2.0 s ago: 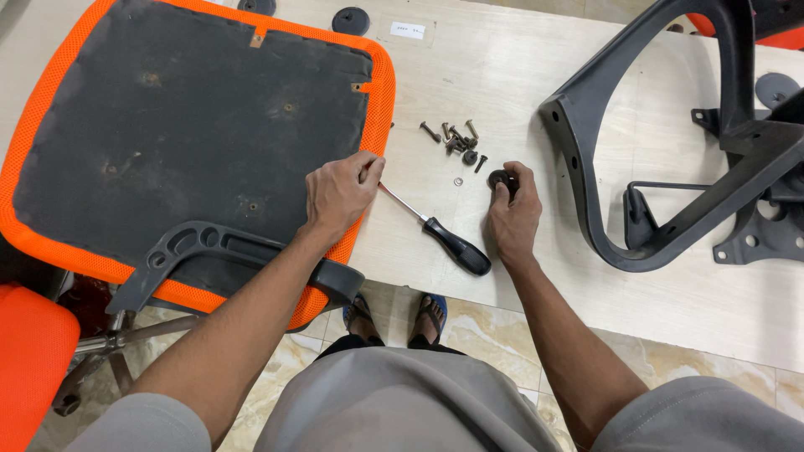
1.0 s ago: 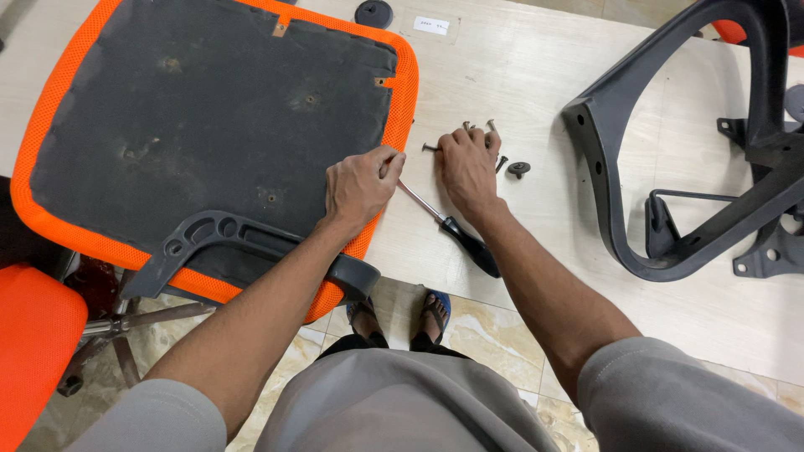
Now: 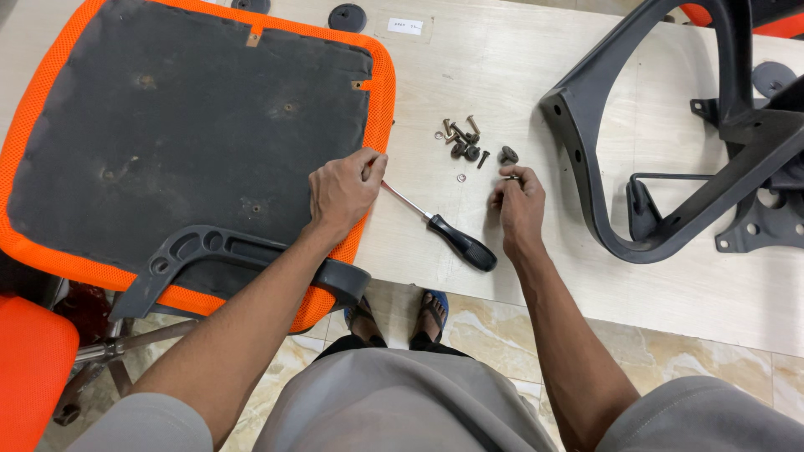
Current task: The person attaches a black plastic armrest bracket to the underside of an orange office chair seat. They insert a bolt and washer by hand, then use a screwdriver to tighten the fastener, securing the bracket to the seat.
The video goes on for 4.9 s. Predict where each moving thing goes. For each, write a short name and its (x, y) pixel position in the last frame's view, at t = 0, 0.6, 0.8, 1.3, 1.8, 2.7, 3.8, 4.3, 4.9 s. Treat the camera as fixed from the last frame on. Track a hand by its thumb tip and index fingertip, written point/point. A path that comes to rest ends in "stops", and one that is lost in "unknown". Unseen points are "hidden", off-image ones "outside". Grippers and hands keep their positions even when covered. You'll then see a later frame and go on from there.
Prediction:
left hand: (384, 160)/(376, 169) (382, 160)/(374, 169) (381, 160)/(374, 168) (382, 161)/(375, 169) (382, 162)/(374, 171) (381, 163)/(374, 171) (381, 163)/(373, 172) (382, 163)/(377, 167) (386, 196)/(382, 145)
right hand: (505, 186)/(502, 174) (457, 160)/(449, 152) (491, 169)/(480, 157) (460, 177)/(459, 158) (450, 166)/(457, 137) (440, 161)/(444, 158) (443, 172)/(442, 166) (396, 134)/(398, 117) (443, 146)/(446, 151)

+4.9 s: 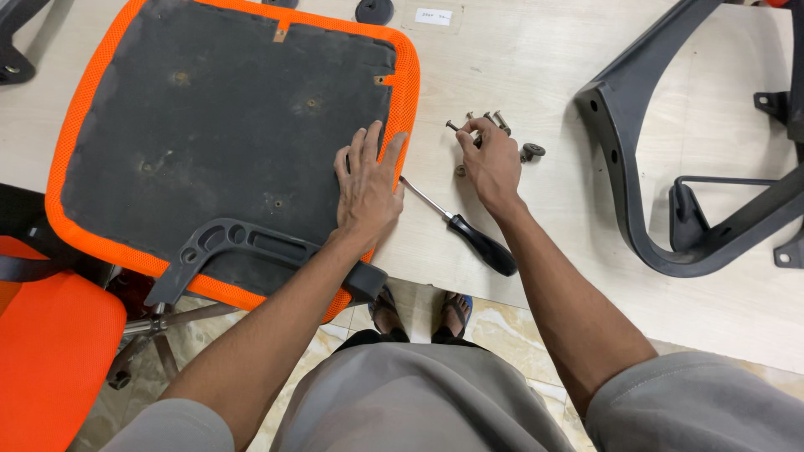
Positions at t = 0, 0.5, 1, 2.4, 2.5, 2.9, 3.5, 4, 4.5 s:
long dark screw: (456, 128) (462, 160) hidden hidden hidden hidden hidden hidden hidden
silver washer: (456, 125) (456, 125) (462, 125) (365, 150) (357, 152) (275, 190) (157, 246) (165, 246) (168, 231)
left hand: (402, 186)/(397, 134) (406, 178)/(396, 133) (404, 172)/(398, 134) (359, 166)/(359, 163) (349, 167)/(352, 163) (268, 197)/(275, 193) (73, 282)/(80, 273) (109, 283)/(114, 269) (98, 265)/(113, 256)
right hand: (460, 133)/(465, 139) (468, 161)/(473, 150) (464, 144)/(466, 136) (363, 156)/(357, 166) (355, 159)/(350, 169) (279, 184)/(284, 188) (114, 274)/(125, 261) (120, 270)/(128, 263) (123, 255)/(135, 244)

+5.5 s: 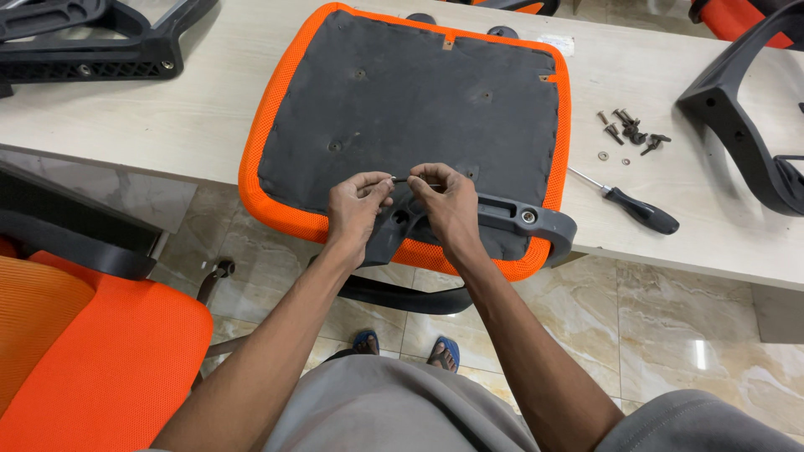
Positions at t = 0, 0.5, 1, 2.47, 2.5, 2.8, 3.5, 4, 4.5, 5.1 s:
black plastic armrest: (482, 206) (482, 206) (482, 206) (482, 206) (482, 206) (482, 206) (456, 198) (448, 196) (451, 194) (458, 202)
long dark screw: (401, 180) (427, 171) hidden hidden hidden hidden (402, 214) hidden hidden hidden
left hand: (391, 181)/(393, 178) (419, 170)/(426, 167) (450, 176)/(454, 172) (481, 208)/(484, 195) (479, 208)/(482, 197) (471, 209)/(472, 200) (406, 251)/(394, 202) (407, 250)/(397, 201) (406, 255)/(396, 196) (399, 251)/(394, 194)
right hand: (411, 180)/(411, 175) (430, 178)/(434, 176) (450, 185)/(457, 178) (496, 195)/(489, 196) (496, 194)/(489, 196) (479, 198)/(476, 197) (415, 212)/(415, 200) (402, 222)/(400, 212) (407, 217)/(398, 210) (413, 205)/(410, 198)

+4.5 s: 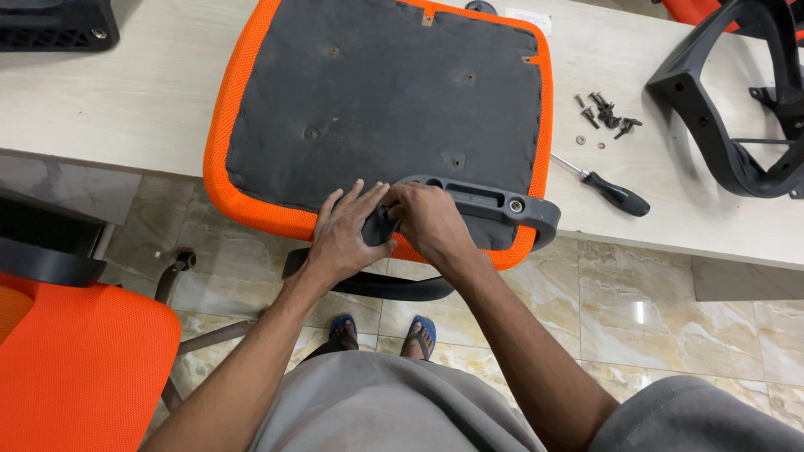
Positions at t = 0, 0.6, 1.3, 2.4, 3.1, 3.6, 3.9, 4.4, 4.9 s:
black plastic armrest: (457, 191) (466, 198) (465, 196) (459, 197) (459, 196) (435, 188) (426, 190) (448, 194) (446, 192)
long dark screw: hidden hidden (397, 204) hidden hidden (424, 155) (412, 172) stops
left hand: (396, 248)/(385, 187) (388, 245)/(384, 184) (392, 246)/(377, 193) (388, 244)/(378, 191) (389, 244)/(379, 193) (393, 244)/(379, 193) (386, 220)/(378, 193) (243, 163)/(230, 168) (242, 164)/(230, 169)
right hand: (400, 210)/(391, 202) (406, 198)/(402, 190) (402, 204)/(400, 196) (395, 214)/(397, 210) (396, 211)/(394, 201) (440, 156)/(438, 149) (425, 190)/(428, 176) (362, 249)/(358, 263) (358, 251)/(355, 270)

